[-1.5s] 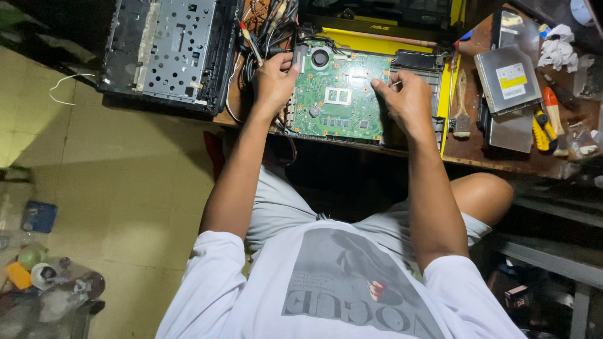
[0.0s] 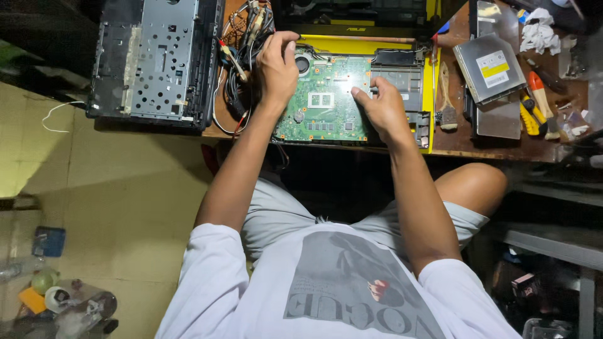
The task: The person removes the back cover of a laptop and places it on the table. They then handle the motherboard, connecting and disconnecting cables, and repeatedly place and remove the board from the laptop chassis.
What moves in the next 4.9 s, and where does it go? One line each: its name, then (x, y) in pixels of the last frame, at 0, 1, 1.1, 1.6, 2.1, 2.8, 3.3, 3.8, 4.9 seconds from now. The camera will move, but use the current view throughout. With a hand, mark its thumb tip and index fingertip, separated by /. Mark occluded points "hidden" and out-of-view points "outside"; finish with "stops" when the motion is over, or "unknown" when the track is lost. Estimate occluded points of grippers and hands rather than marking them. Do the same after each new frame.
green laptop motherboard: (322, 100) (323, 101) (322, 102) (323, 101) (324, 98) (324, 93) (397, 113) (377, 165) (357, 163)
thin black wire with power jack: (305, 47) (305, 47) (305, 47) (305, 47) (305, 47) (305, 47) (393, 33) (356, 107) (338, 111)
left hand: (289, 43)/(296, 38) (324, 45)/(323, 48) (326, 49)/(323, 50) (307, 48)/(304, 45) (304, 50)/(303, 50) (269, 81)/(270, 66) (281, 87)/(285, 74) (350, 134)/(340, 140) (321, 121)/(322, 134)
right hand: (353, 90)/(362, 88) (350, 96)/(373, 85) (349, 96)/(372, 85) (352, 91)/(368, 85) (361, 84)/(368, 88) (364, 75)/(367, 75) (448, 98)/(446, 99) (411, 149)/(404, 146) (404, 149)/(399, 146)

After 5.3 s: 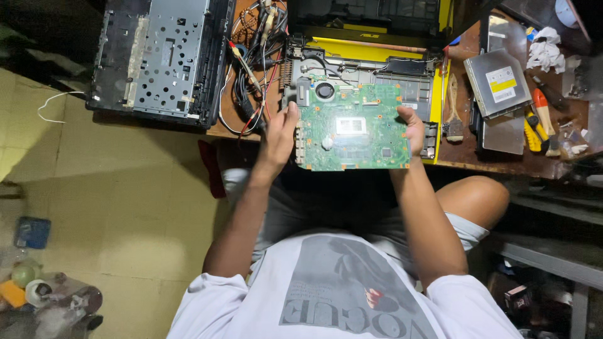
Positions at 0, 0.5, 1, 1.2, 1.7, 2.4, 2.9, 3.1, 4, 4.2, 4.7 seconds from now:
green laptop motherboard: (351, 126) (334, 107) (334, 102) (333, 101) (332, 103) (332, 103) (331, 104) (331, 103) (330, 105) (334, 111) (332, 111)
thin black wire with power jack: (320, 63) (320, 56) (318, 52) (319, 49) (319, 51) (320, 51) (320, 52) (319, 51) (319, 52) (320, 58) (330, 67)
left hand: (295, 109)/(304, 128) (288, 93)/(284, 82) (288, 88)/(284, 76) (283, 84)/(282, 80) (290, 82)/(284, 79) (280, 81)/(285, 84) (295, 85)/(283, 84) (295, 83)/(283, 83) (306, 79)/(279, 71) (307, 88)/(286, 84) (294, 73)/(285, 56)
right hand: (397, 106)/(379, 100) (370, 97)/(375, 85) (370, 88)/(385, 65) (369, 87)/(385, 64) (366, 90)/(382, 67) (368, 91)/(385, 70) (358, 94)/(378, 72) (353, 94)/(377, 74) (371, 99)/(376, 85) (368, 107)/(376, 91) (337, 71)/(343, 62)

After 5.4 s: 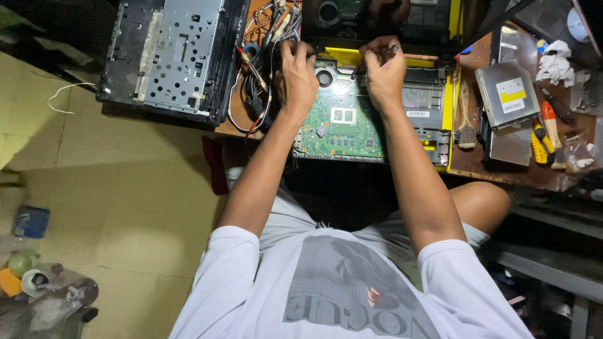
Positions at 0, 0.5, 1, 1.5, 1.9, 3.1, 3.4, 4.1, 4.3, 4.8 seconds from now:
thin black wire with power jack: (363, 62) (361, 58) (347, 56) stops
left hand: (312, 55)/(311, 49) (300, 66)/(312, 56) (306, 60)/(309, 56) (319, 70)/(327, 64) (329, 73)/(331, 71) (337, 71)/(334, 71) stops
right hand: (367, 50)/(370, 46) (365, 46)/(390, 50) (339, 82)/(341, 70) (343, 75)/(347, 76) (342, 70)/(345, 73) (344, 71)/(345, 74) (351, 68)/(350, 68) (353, 77)/(352, 75) stops

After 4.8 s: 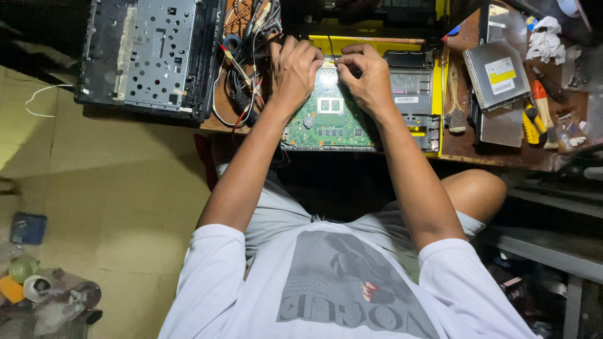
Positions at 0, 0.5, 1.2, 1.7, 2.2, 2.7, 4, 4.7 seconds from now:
thin black wire with power jack: (331, 44) (331, 44) (331, 44) (331, 44) (319, 37) (341, 27) (323, 34) (345, 38)
left hand: (323, 58)/(319, 59) (321, 59)/(319, 60) (314, 56)/(320, 60) (260, 56)/(266, 37) (266, 59)/(274, 47) (296, 48)/(303, 44) (308, 57)/(294, 53) (299, 56)/(297, 46)
right hand: (340, 65)/(337, 65) (340, 65)/(338, 67) (340, 64)/(341, 69) (340, 63)/(341, 55) (313, 42)/(317, 31) (338, 31)/(337, 32) (332, 40)/(331, 39) (348, 41)/(349, 45)

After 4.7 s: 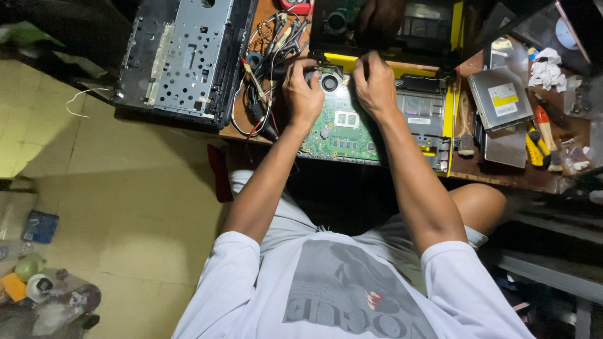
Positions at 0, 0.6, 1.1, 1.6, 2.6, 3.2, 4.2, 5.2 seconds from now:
thin black wire with power jack: (358, 59) (366, 54) (337, 68) (331, 63) stops
left hand: (314, 74)/(313, 65) (299, 70)/(290, 48) (310, 73)/(313, 72) (315, 62)/(321, 62) (321, 58)/(324, 59) (313, 70)/(314, 42) (313, 65)/(316, 62) (315, 68)/(321, 64)
right hand: (360, 62)/(361, 66) (364, 64)/(366, 60) (345, 62)/(347, 68) (338, 60)/(332, 61) (336, 52)/(335, 49) (329, 69)/(337, 69) (331, 66)/(335, 71) (329, 66)/(334, 65)

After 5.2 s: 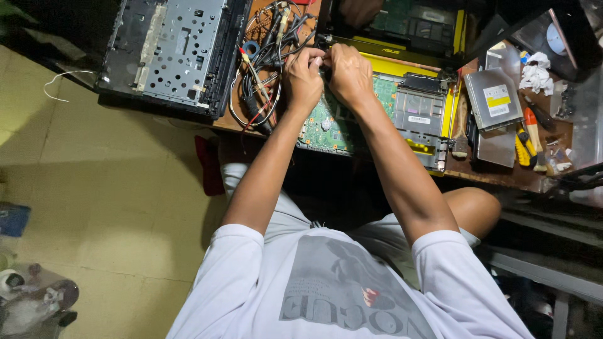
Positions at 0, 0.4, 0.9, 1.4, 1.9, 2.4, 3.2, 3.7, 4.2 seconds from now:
thin black wire with power jack: (332, 56) (334, 55) (350, 57) (350, 53) (354, 58) (353, 56) (352, 51) stops
left hand: (316, 61)/(321, 57) (316, 61)/(322, 56) (305, 57)/(312, 51) (315, 61)/(321, 57) (314, 76)/(324, 72) (312, 72)/(322, 71) (320, 46)/(319, 32) outside/(321, 11) (323, 8)/outside
right hand: (329, 60)/(335, 59) (338, 56)/(332, 53) (332, 182)/(327, 182) (412, 135)/(404, 137) (413, 121)/(414, 122) (412, 118)/(413, 121) (387, 123)/(404, 114) (382, 130)/(393, 104) (383, 129)/(394, 103)

